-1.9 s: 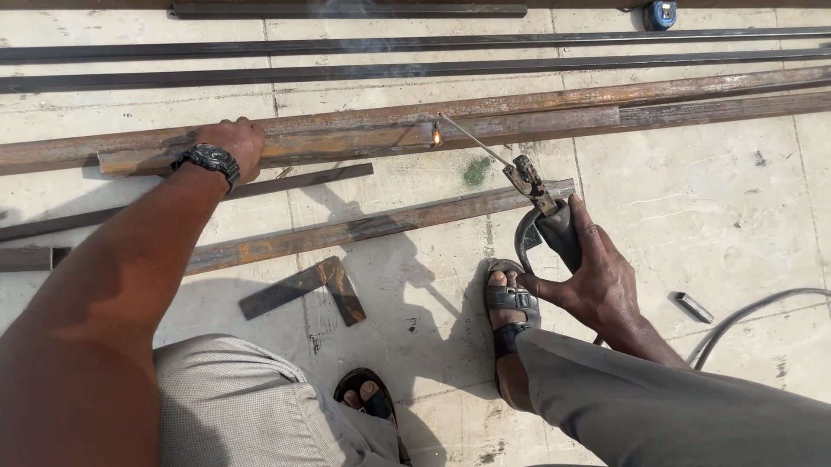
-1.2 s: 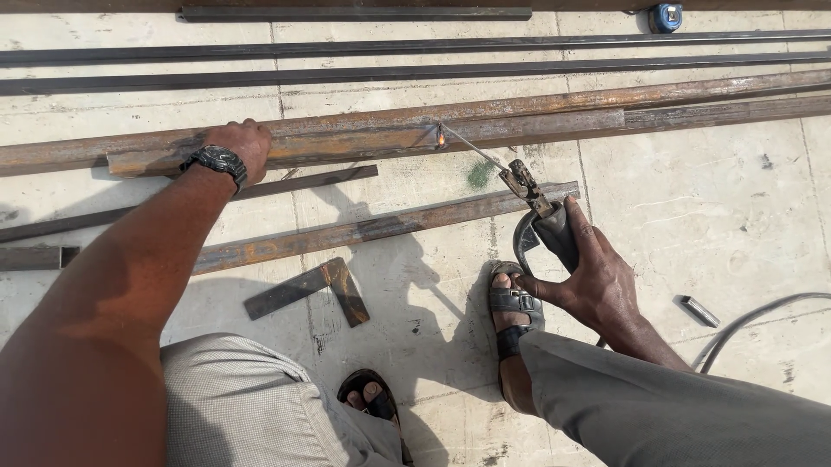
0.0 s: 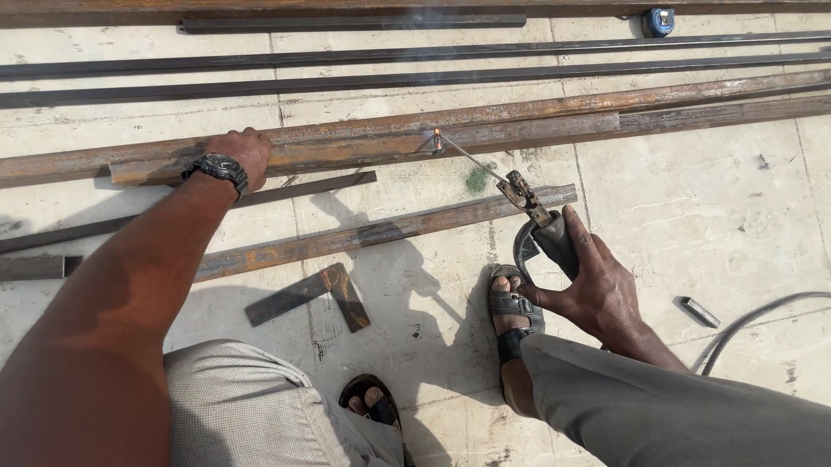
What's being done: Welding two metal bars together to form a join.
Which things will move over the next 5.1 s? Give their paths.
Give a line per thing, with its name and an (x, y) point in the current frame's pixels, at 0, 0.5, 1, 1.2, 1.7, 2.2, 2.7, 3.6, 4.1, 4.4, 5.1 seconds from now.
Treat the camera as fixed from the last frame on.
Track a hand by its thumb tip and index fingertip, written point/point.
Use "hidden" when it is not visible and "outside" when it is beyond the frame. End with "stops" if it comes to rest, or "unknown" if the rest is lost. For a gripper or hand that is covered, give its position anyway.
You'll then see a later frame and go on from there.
welding electrode holder with rod: (548, 228) (546, 230) (547, 223) (543, 223) (541, 224) (541, 225) (545, 226) (540, 225) (541, 221) (540, 221) (605, 215)
right hand: (521, 294)/(572, 209) (520, 293)/(570, 210) (517, 289)/(573, 202) (514, 289)/(568, 204) (515, 289)/(567, 206) (514, 291)/(566, 206) (516, 292)/(569, 207) (514, 291)/(565, 208) (513, 287)/(568, 200) (512, 288)/(566, 202) (562, 248)/(595, 233)

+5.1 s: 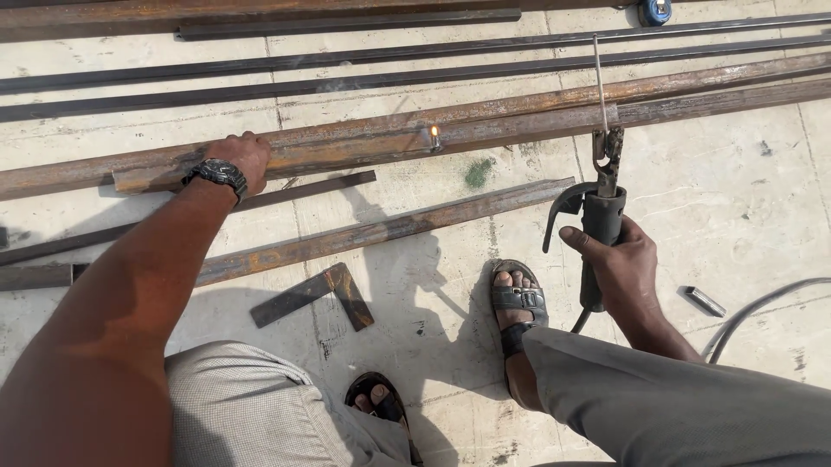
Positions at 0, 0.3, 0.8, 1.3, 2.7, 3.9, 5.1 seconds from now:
welding electrode holder with rod: (604, 208) (647, 204) (658, 233) (658, 233) (663, 224) (600, 191) (552, 205)
rusty square bar with welded joint: (365, 148) (368, 148) (383, 141) stops
left hand: (256, 180)/(255, 150) (257, 179)/(256, 151) (244, 177)/(246, 143) (236, 166)/(242, 150) (244, 172)/(239, 143) (237, 169)/(234, 143) (241, 174)/(234, 144)
right hand: (561, 242)/(594, 226) (627, 220)/(638, 217) (604, 195)/(649, 164) (558, 135)/(557, 109) (628, 228)/(655, 235) (567, 249)/(612, 192) (526, 262)/(573, 179)

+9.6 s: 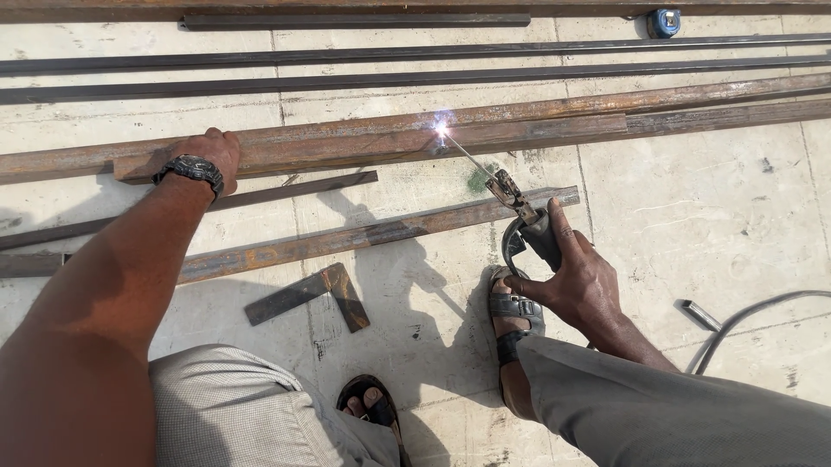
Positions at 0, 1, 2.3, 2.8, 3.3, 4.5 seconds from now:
welding electrode holder with rod: (535, 227) (543, 234) (554, 229) (543, 233) (540, 233) (532, 225)

